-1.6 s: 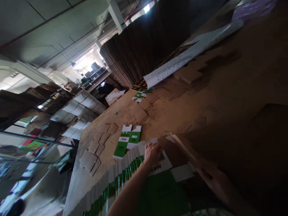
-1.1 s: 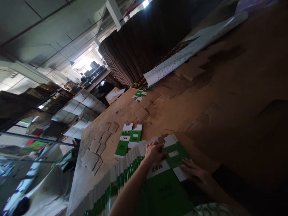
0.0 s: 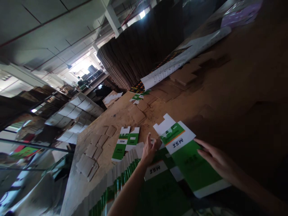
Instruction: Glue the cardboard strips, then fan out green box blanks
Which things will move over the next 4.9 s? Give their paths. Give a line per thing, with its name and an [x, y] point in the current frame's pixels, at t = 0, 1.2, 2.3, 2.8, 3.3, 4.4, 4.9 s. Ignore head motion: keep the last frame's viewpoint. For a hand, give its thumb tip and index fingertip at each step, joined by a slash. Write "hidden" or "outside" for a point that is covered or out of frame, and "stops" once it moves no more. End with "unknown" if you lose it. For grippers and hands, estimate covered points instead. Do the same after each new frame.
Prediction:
green and white box blank: [189, 157] [168, 179] hidden hidden hidden hidden hidden
green and white box blank: hidden hidden hidden hidden hidden [175, 173] [169, 176]
left hand: [155, 141]/[151, 133] [167, 153]/[164, 147] [165, 145]/[165, 144] [163, 147]/[163, 146] [165, 152]/[164, 142] [164, 147]/[167, 146] [165, 146]/[164, 143]
right hand: [196, 149]/[189, 140] [184, 174]/[177, 166] [182, 172]/[185, 181] [185, 172]/[178, 165] [188, 174]/[180, 165] [196, 165]/[199, 177] [188, 170]/[181, 164]

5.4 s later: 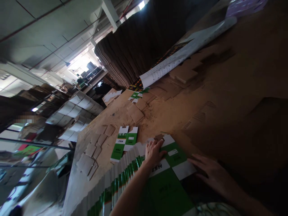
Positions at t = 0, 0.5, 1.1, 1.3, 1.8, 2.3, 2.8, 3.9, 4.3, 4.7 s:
green and white box blank: [170, 178] [165, 183] hidden hidden hidden hidden hidden hidden hidden hidden
green and white box blank: hidden [195, 155] [176, 172] [169, 176] [170, 176] [168, 178] hidden hidden hidden hidden
green and white box blank: hidden hidden hidden hidden hidden [200, 150] [174, 172] [172, 173] [165, 180] hidden
green and white box blank: hidden hidden hidden hidden hidden hidden hidden hidden [190, 157] [179, 171]
left hand: [165, 151]/[163, 141] [157, 137]/[157, 134] [163, 144]/[164, 146] [159, 140]/[161, 142] [166, 149]/[165, 142] [161, 138]/[163, 144] [166, 145]/[167, 145] [168, 147]/[166, 141] [159, 133]/[153, 126] [168, 144]/[169, 144]
right hand: [198, 170]/[189, 158] [205, 148]/[195, 138] [204, 156]/[206, 162] [190, 168]/[183, 162] [202, 167]/[189, 157] [205, 142]/[199, 135] [193, 163]/[201, 175] [220, 157]/[209, 142] [196, 146]/[187, 138] [200, 163]/[207, 177]

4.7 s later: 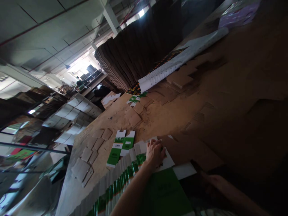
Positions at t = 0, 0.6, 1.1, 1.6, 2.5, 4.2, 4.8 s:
green and white box blank: [175, 177] [168, 180] [171, 178] [159, 188] hidden hidden hidden
green and white box blank: hidden hidden hidden [180, 167] [169, 178] hidden hidden
green and white box blank: hidden hidden hidden hidden hidden [177, 173] [170, 177]
left hand: [165, 149]/[165, 149] [167, 152]/[165, 145] [168, 152]/[165, 145] [157, 135]/[150, 127] [168, 151]/[166, 144] [168, 145]/[168, 146] [169, 150]/[168, 144]
right hand: [196, 168]/[203, 183] [187, 174]/[180, 167] [219, 160]/[207, 146] [186, 155]/[180, 147] [187, 172]/[179, 163] [203, 160]/[207, 171] [187, 175]/[179, 163]

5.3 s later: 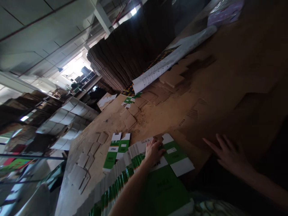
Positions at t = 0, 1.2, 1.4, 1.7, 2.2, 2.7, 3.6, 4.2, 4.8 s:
green and white box blank: hidden hidden hidden hidden [197, 142] [171, 168] [171, 170] [166, 174] hidden
green and white box blank: hidden hidden hidden hidden hidden hidden hidden [187, 151] [178, 168]
left hand: [164, 150]/[163, 144] [157, 140]/[160, 141] [165, 148]/[163, 143] [165, 151]/[164, 143] [163, 144]/[163, 147] [166, 143]/[167, 141] [166, 148]/[164, 138] [155, 131]/[156, 129] [162, 140]/[165, 141]
right hand: [217, 154]/[204, 140] [189, 167]/[183, 162] [184, 172]/[178, 163] [187, 171]/[180, 163] [203, 143]/[195, 136] [187, 163]/[188, 174] [197, 166]/[186, 154] [194, 140]/[185, 134] [208, 152]/[210, 157]

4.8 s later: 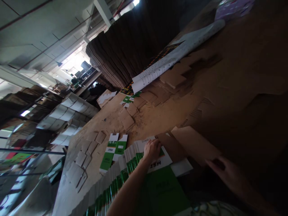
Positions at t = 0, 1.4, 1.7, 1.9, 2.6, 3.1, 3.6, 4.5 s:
green and white box blank: hidden [172, 173] [174, 172] [167, 177] [169, 176] hidden hidden hidden
green and white box blank: hidden hidden hidden hidden hidden [176, 168] [173, 172] [167, 175]
left hand: [159, 144]/[162, 145] [163, 141]/[159, 132] [162, 144]/[163, 145] [159, 140]/[161, 141] [165, 149]/[164, 146] [161, 138]/[155, 128] [160, 140]/[162, 144] [164, 149]/[162, 137]
right hand: [205, 160]/[206, 164] [179, 165]/[173, 162] unknown

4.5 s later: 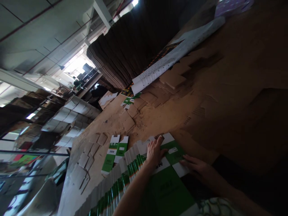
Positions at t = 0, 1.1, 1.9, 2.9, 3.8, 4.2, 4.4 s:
green and white box blank: hidden hidden hidden [179, 169] [174, 172] [174, 171] [169, 176]
green and white box blank: hidden hidden hidden hidden hidden [206, 133] [192, 151]
left hand: [165, 150]/[162, 138] [167, 144]/[167, 143] [168, 148]/[167, 140] [165, 142]/[168, 141] [169, 147]/[167, 138] [167, 140]/[167, 143] [160, 131]/[156, 126]
right hand: [190, 169]/[180, 161] [194, 163]/[199, 176] [197, 167]/[187, 155] [198, 163]/[201, 174] [205, 162]/[191, 152] [212, 139]/[203, 129] [200, 143]/[192, 136]

